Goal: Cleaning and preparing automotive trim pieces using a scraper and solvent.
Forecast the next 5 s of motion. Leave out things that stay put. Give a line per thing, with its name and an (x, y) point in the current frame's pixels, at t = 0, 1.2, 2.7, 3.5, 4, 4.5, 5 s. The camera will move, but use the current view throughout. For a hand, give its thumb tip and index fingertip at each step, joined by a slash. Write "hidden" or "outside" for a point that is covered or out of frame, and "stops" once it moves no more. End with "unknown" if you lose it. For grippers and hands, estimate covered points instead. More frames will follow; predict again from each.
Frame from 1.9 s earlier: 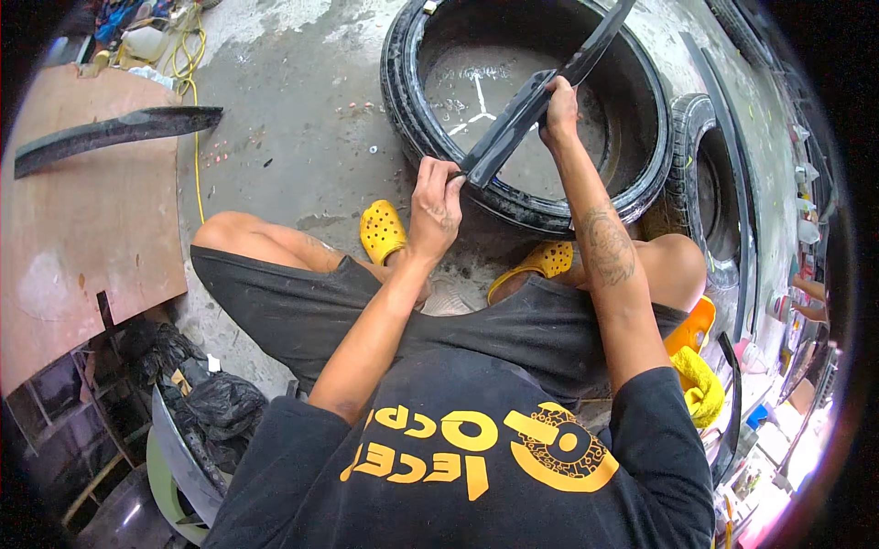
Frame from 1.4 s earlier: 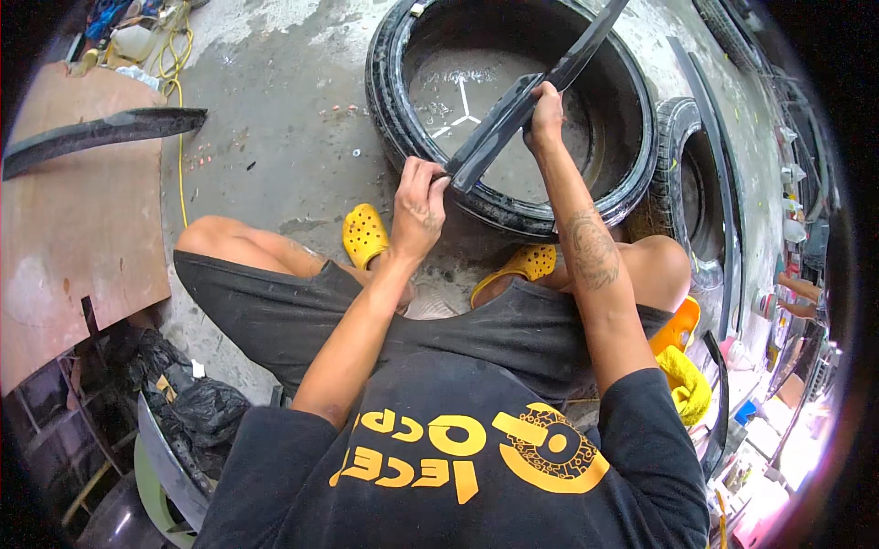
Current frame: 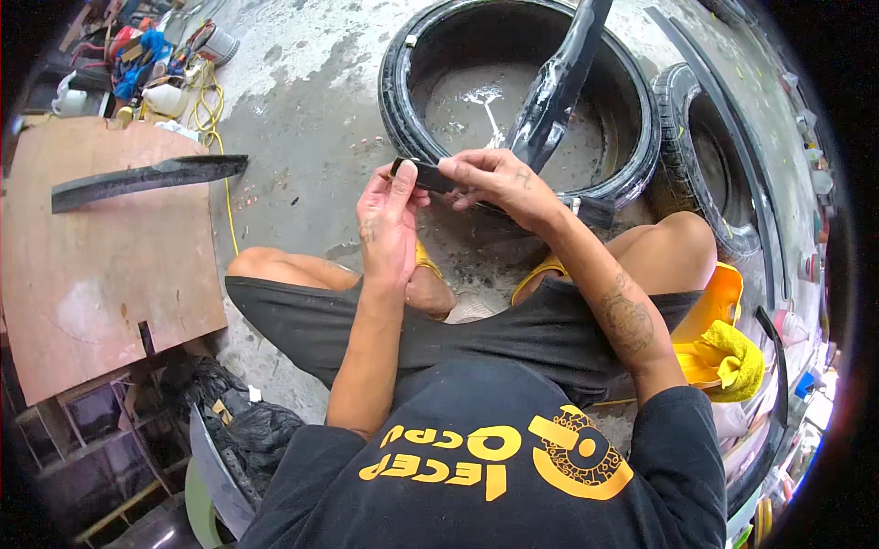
small folded black sandpaper scraper: (426, 176) (428, 171) (431, 173) (442, 171) (448, 185) (449, 193) (446, 184)
left hand: (405, 170)/(409, 162) (426, 177)/(426, 175) (438, 182)/(430, 172) (434, 187)/(435, 177) (446, 195)/(435, 190) (446, 204)/(437, 200) (436, 201)/(429, 198)
right hand: (447, 168)/(439, 174) (442, 172)/(443, 180) (449, 168)/(446, 160) (451, 171)/(441, 162) (457, 174)/(454, 175) (458, 197)/(457, 191) (453, 191)/(451, 182)

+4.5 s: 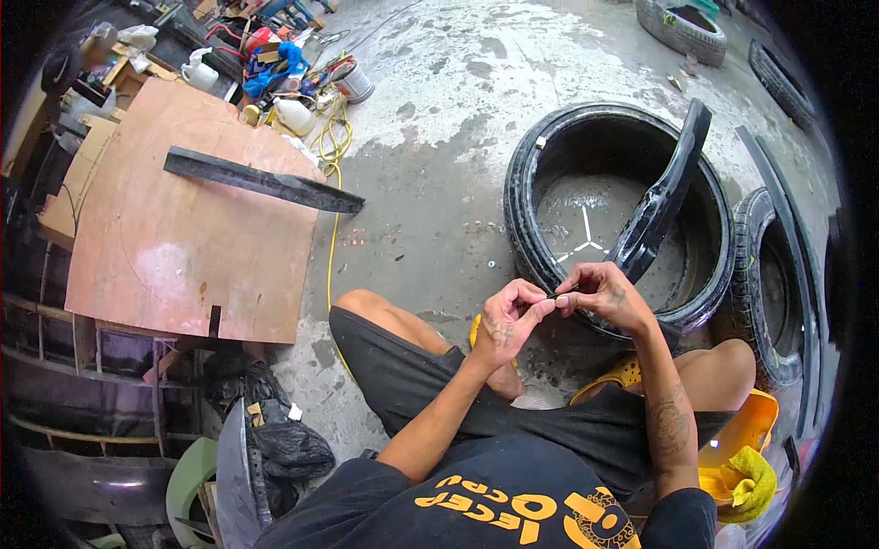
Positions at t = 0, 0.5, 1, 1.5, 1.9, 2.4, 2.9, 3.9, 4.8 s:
long glossy black trim piece: (666, 200) (666, 200) (666, 200) (666, 200) (666, 200) (666, 200) (666, 200) (641, 223) (635, 227)
small folded black sandpaper scraper: (552, 296) (553, 288) (550, 288) (545, 285) (551, 280) (553, 267) (558, 275) (548, 289) (576, 292)
left hand: (547, 305)/(541, 300) (541, 301)/(536, 297) (543, 292)/(536, 297) (542, 287)/(541, 284) (547, 286)/(549, 281) (542, 277)/(544, 274) (558, 285)/(551, 274) (549, 298)/(547, 288) (561, 309)/(571, 294)
right hand: (560, 302)/(559, 296) (558, 297)/(558, 288) (556, 281)/(556, 283) (552, 279)/(555, 279) (556, 283)/(558, 280) (564, 267)/(556, 260) (569, 267)/(564, 265) (630, 229)/(637, 232) (630, 218)/(641, 213)

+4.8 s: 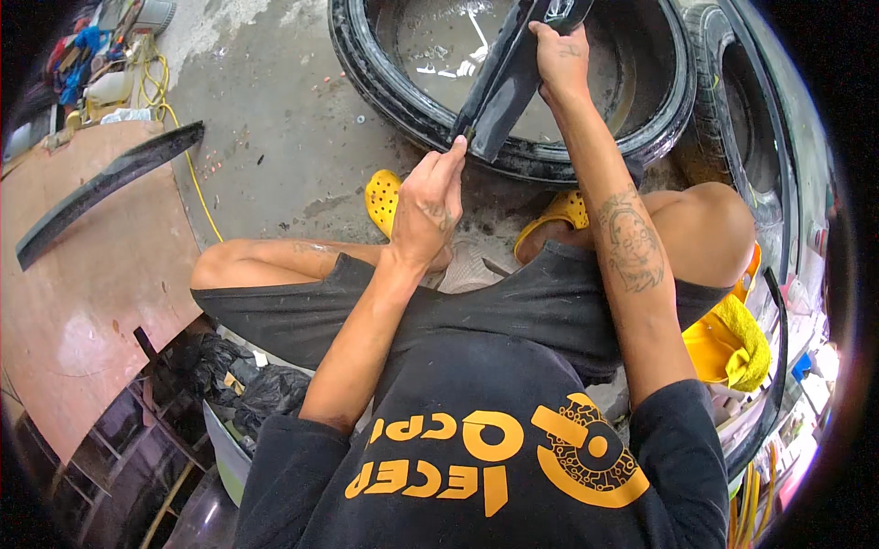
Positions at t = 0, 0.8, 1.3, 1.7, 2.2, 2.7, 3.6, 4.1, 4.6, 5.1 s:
long glossy black trim piece: (533, 30) (519, 44) (510, 45) (507, 47) (497, 56) (489, 60) (479, 68) (490, 56) stops
small folded black sandpaper scraper: (466, 139) (432, 151) (440, 145) (448, 136) (453, 124) (446, 123) (442, 124) (447, 115) (449, 127) (418, 143)
left hand: (452, 167)/(459, 143) (430, 164)/(431, 144) (445, 154)/(435, 141) (446, 143)/(440, 137) (445, 137)/(444, 134) (440, 131)/(435, 127) (446, 132)/(442, 130) (428, 126)/(424, 124) (442, 135)/(440, 132) (422, 148)/(417, 147)
right hand: (522, 21)/(537, 12) (526, 22)/(536, 1) (524, 21)/(534, 2) (523, 19)/(531, 0) (522, 15)/outside (516, 13)/outside (518, 12)/outside (507, 15)/outside (518, 14)/outside (512, 13)/outside

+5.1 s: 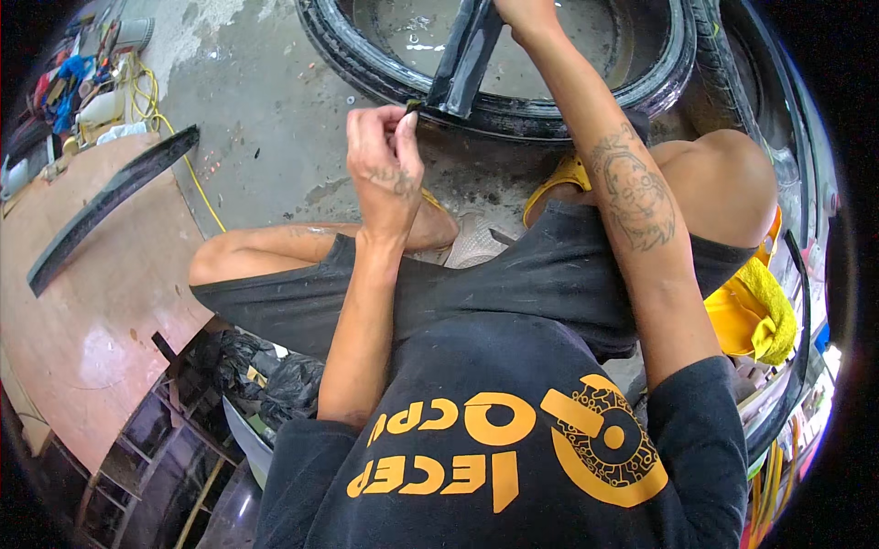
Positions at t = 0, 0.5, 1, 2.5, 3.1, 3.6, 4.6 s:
long glossy black trim piece: (481, 11) (478, 14) (463, 19) (505, 7) (486, 11) (539, 3) outside
small folded black sandpaper scraper: (411, 108) (438, 97) (411, 128) (429, 137) (395, 131) (396, 116) (668, 82)
left hand: (415, 113)/(410, 112) (436, 98)/(432, 96) (417, 126)/(412, 125) (428, 151)/(430, 89) (403, 140)/(395, 115) (383, 108)/(394, 98) (688, 79)/(679, 78)
right hand: outside outside outside outside outside outside (703, 213)/(702, 207)

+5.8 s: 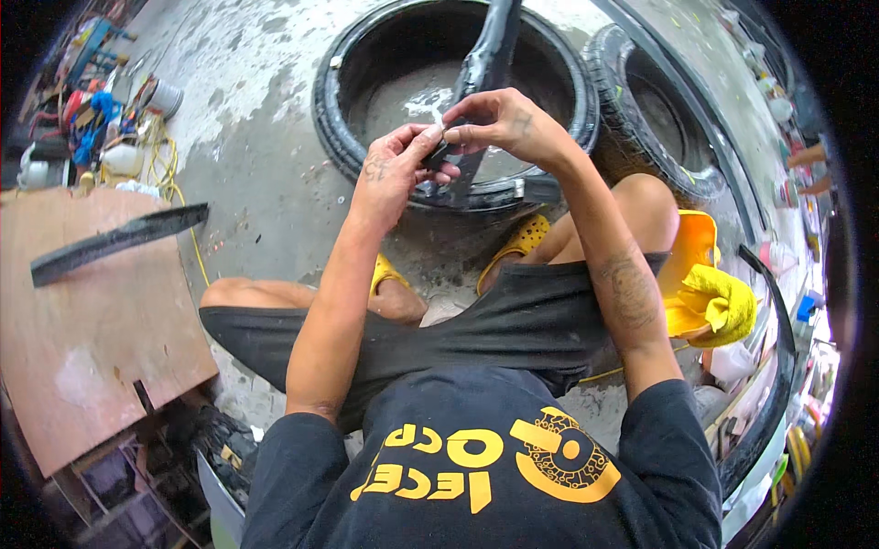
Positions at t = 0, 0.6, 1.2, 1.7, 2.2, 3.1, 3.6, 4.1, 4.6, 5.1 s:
small folded black sandpaper scraper: (438, 148) (395, 165) (396, 170) (396, 174) (398, 178) (408, 174) (400, 168) (406, 175) (401, 175) (391, 164)
left hand: (436, 132)/(447, 134) (396, 171)/(393, 170) (385, 165)/(393, 168) (383, 168)/(391, 172) (379, 167)/(379, 173) (389, 190)/(388, 172) (379, 172)/(381, 158) (391, 175)/(390, 171) (394, 175)/(392, 170) (384, 167)/(387, 168)
right hand: (448, 136)/(446, 123) (410, 165)/(410, 158) (408, 159)/(407, 152) (411, 173)/(417, 166) (408, 174)/(408, 167) (415, 174)/(402, 160) (417, 174)/(404, 156) (426, 179)/(406, 159) (410, 170)/(402, 165) (409, 160)/(403, 157)

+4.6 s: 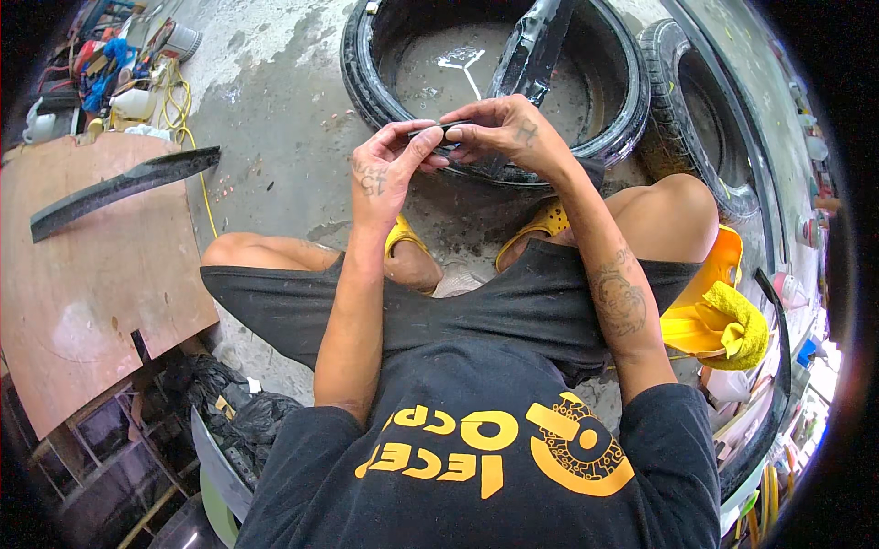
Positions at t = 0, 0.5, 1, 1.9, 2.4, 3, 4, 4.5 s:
long glossy black trim piece: (530, 49) (530, 49) (530, 49) (530, 49) (530, 49) (493, 65) (476, 84) (467, 93)
small folded black sandpaper scraper: (441, 135) (432, 121) (430, 123) (440, 126) (434, 131) (428, 155) (421, 148) (438, 157)
left hand: (434, 134)/(431, 127) (424, 124)/(426, 124) (437, 138)/(428, 132) (443, 139)/(434, 137) (437, 137)/(431, 138) (435, 160)/(428, 156) (423, 158)/(421, 149) (436, 162)/(435, 157)
right hand: (452, 130)/(442, 123) (452, 119)/(444, 115) (443, 126)/(438, 119) (446, 115)/(445, 114) (500, 81)/(509, 80) (482, 68)/(510, 56) (488, 73)/(499, 49) (486, 72)/(499, 46)

